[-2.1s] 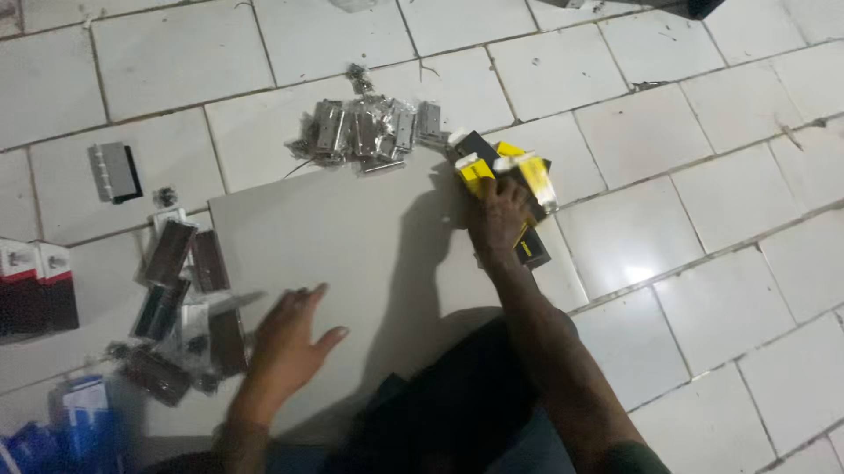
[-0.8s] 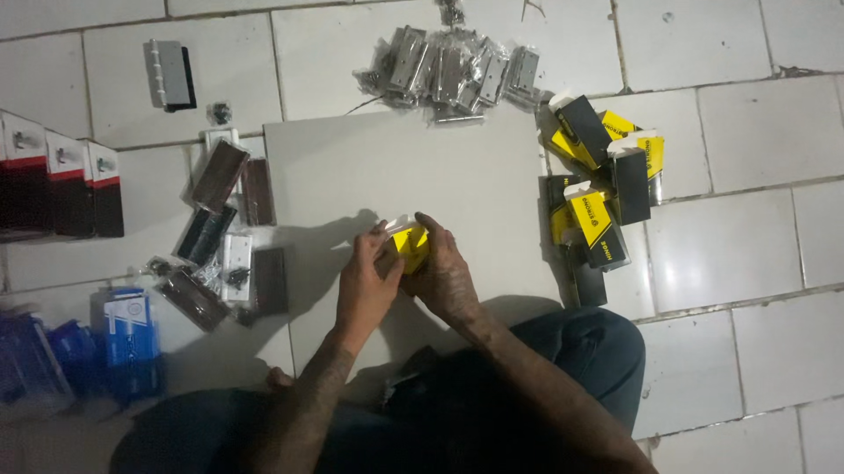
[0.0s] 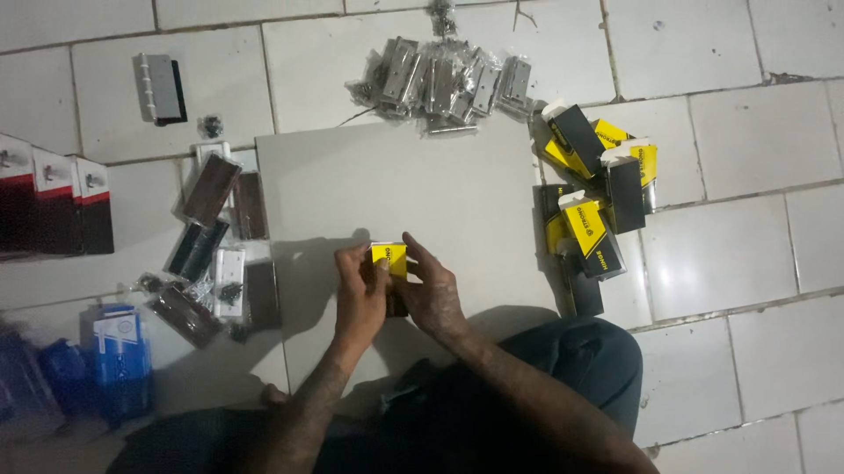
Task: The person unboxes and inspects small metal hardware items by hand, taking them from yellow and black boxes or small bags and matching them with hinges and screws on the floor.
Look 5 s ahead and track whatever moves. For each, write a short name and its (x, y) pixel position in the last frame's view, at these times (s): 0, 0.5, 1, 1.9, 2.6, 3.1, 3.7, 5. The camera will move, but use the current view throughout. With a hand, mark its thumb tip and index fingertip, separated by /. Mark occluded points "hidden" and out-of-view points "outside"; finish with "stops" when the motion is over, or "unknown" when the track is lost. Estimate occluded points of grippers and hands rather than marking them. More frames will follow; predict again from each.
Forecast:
yellow and black hinge box: (389, 270) (376, 284) (323, 293) (357, 210) (346, 215) stops
bagged silver hinge: hidden hidden (409, 87) (433, 187) (428, 195) (432, 187) (426, 185) (436, 221)
bagged silver hinge: hidden hidden hidden hidden (434, 114) (441, 133) stops
left hand: (396, 266)/(366, 257) (399, 287)/(373, 268) (373, 258)/(355, 209) (355, 247)/(338, 184) (373, 230)/(367, 196) (430, 182)/(419, 165) (400, 181)/(403, 176) (368, 132)/(367, 118)
right hand: (389, 284)/(402, 246) (434, 190)/(431, 149) (381, 114)/(400, 40) (427, 166)/(433, 109) (440, 134)/(460, 110) (438, 207)/(450, 176) (443, 193)/(444, 178) (437, 240)/(445, 211)

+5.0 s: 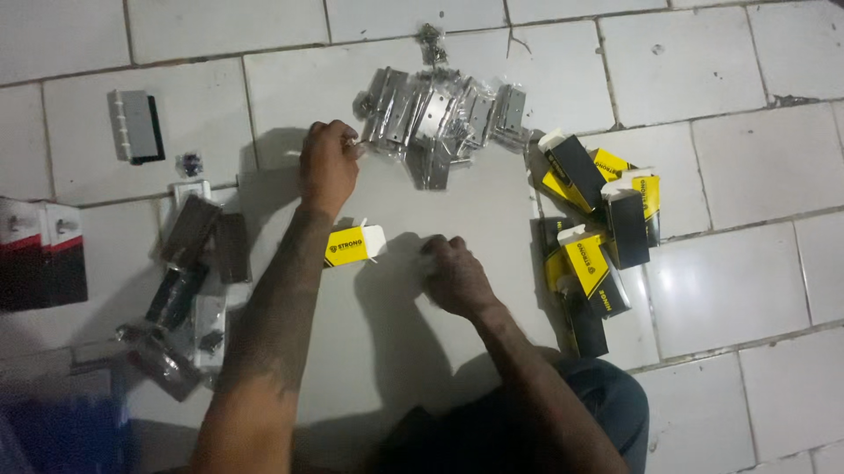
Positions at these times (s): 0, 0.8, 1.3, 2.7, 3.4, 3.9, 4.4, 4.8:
yellow and black hinge box: (335, 249) (337, 250) (357, 265) (373, 286) (367, 281) (370, 277) (371, 277) (380, 276)
bagged silver hinge: (433, 257) (412, 274) (407, 278) (428, 264) (422, 250) (416, 260) (401, 268) hidden
small bag of screws: (353, 142) (421, 254) (417, 250) (442, 244) (436, 235) (424, 252) hidden hidden
left hand: (359, 167)/(357, 152) (362, 269)/(376, 212) (380, 288)/(392, 245) (401, 306)/(396, 257) (388, 292)/(397, 253) (390, 298)/(399, 251) (383, 291)/(388, 249) (375, 302)/(377, 248)
right hand: (433, 276)/(441, 246) (402, 253)/(411, 240) (401, 279)/(418, 252) (427, 246)/(439, 232) (401, 258)/(429, 231) (399, 256)/(422, 245) (394, 284)/(398, 265) (391, 267)/(405, 256)

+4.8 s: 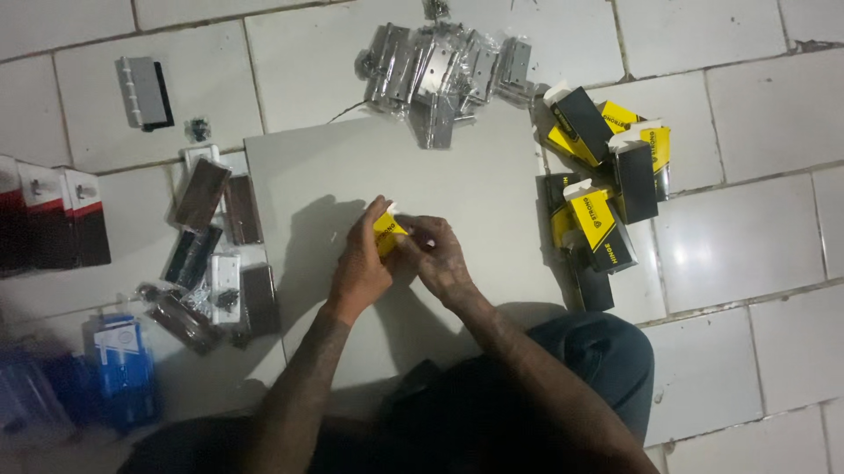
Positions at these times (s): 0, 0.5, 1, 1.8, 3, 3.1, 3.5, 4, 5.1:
yellow and black hinge box: (386, 237) (389, 248) (387, 256) (385, 246) (384, 261) (385, 257) (383, 252) (378, 250) (375, 237)
left hand: (382, 261)/(382, 205) (402, 253)/(402, 217) (387, 229)/(381, 219) (390, 256)/(385, 213) (394, 266)/(393, 230) (394, 268)/(385, 223) (385, 270)/(387, 213) (381, 255)/(391, 218) (385, 269)/(363, 209)
right hand: (397, 222)/(410, 214) (390, 241)/(402, 210) (400, 228)/(411, 225) (395, 226)/(401, 235) (393, 240)/(402, 240) (389, 237)/(395, 239) (400, 239)/(403, 239) (396, 247)/(392, 213) (393, 230)/(394, 219)

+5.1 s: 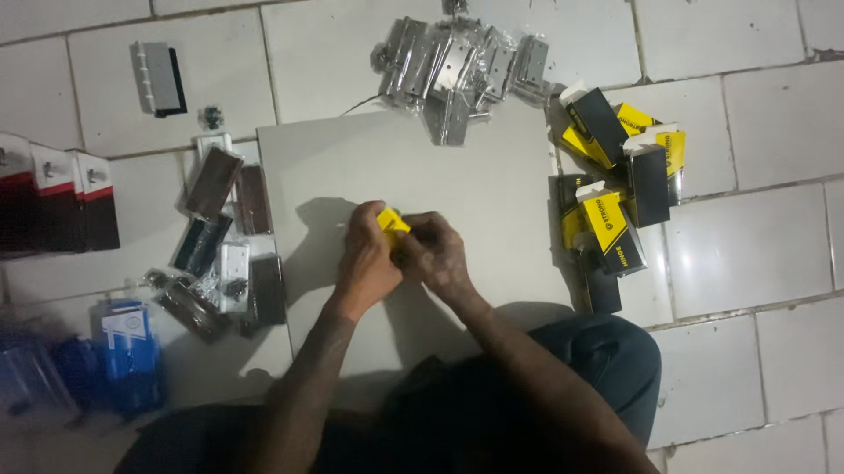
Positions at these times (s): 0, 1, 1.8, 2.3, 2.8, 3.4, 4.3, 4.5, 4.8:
yellow and black hinge box: (389, 230) (306, 155) (305, 171) stops
bagged silver hinge: (454, 120) (454, 120) (430, 187) (418, 232) (409, 248) (396, 229) (392, 230) (410, 230) (413, 234)
bagged silver hinge: hidden hidden hidden (469, 83) (454, 76) (438, 202) (432, 201) (463, 184) (464, 189)
left hand: (396, 263)/(377, 202) (315, 172)/(273, 164) (423, 212)/(415, 190) (415, 238)/(401, 206) (397, 252)/(405, 233) (399, 223)/(390, 218) (402, 239)/(382, 197) (409, 240)/(399, 201) (418, 250)/(398, 207)
right hand: (407, 224)/(408, 213) (411, 231)/(415, 195) (436, 213)/(438, 201) (462, 103)/(466, 81) (462, 94)/(462, 56) (470, 189)/(484, 157) (432, 222)/(424, 201) (465, 196)/(468, 186) (578, 226)/(613, 194)

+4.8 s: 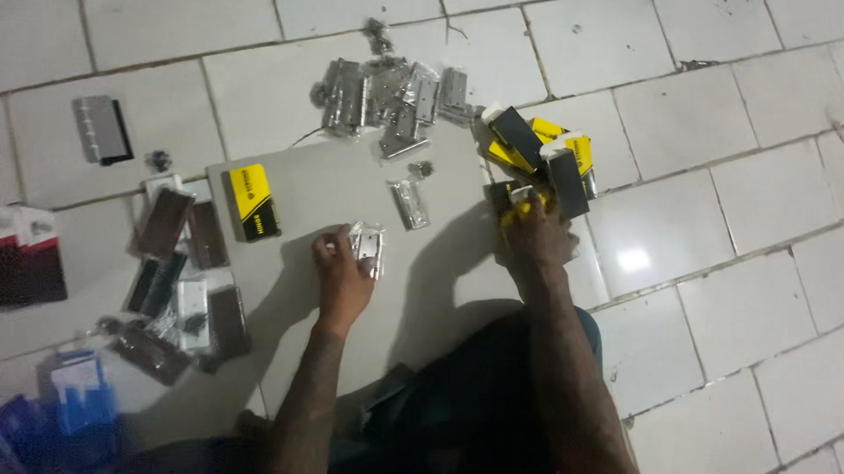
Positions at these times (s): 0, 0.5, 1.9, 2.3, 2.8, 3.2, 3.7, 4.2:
yellow and black hinge box: (534, 224) (384, 248) (298, 281) (298, 281) (298, 281) (298, 281) (297, 270) (352, 266)
bagged silver hinge: (367, 250) (349, 269) (364, 251) (370, 253) (362, 244) (373, 258) (377, 239) (376, 230)
left hand: (373, 264)/(350, 226) (382, 283)/(361, 258) (355, 269)/(349, 247) (358, 266)/(353, 249) (354, 249)/(348, 227) (362, 269)/(369, 245) (317, 271)/(308, 248) (362, 275)/(343, 234)
right hand: (511, 223)/(535, 191) (363, 290)/(378, 213) (361, 266)/(383, 227) (372, 266)/(380, 226) (366, 237)/(372, 199) (379, 248)/(382, 231) (383, 217)/(386, 211) (394, 226)/(402, 213)

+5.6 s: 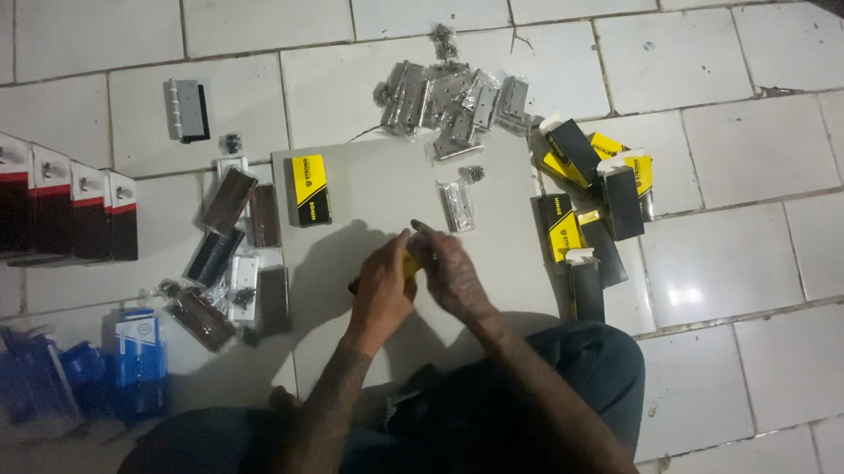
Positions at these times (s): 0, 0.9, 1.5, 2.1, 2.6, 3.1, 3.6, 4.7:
small bag of screws: (471, 174) (471, 174) (485, 195) (409, 242) (405, 241) hidden hidden hidden
right hand: (414, 259)/(406, 229) (418, 245)/(411, 236) (449, 207)/(460, 191) (403, 249)/(401, 241) (402, 257)/(399, 247) (411, 250)/(421, 232) (399, 251)/(401, 243) (403, 254)/(401, 241)

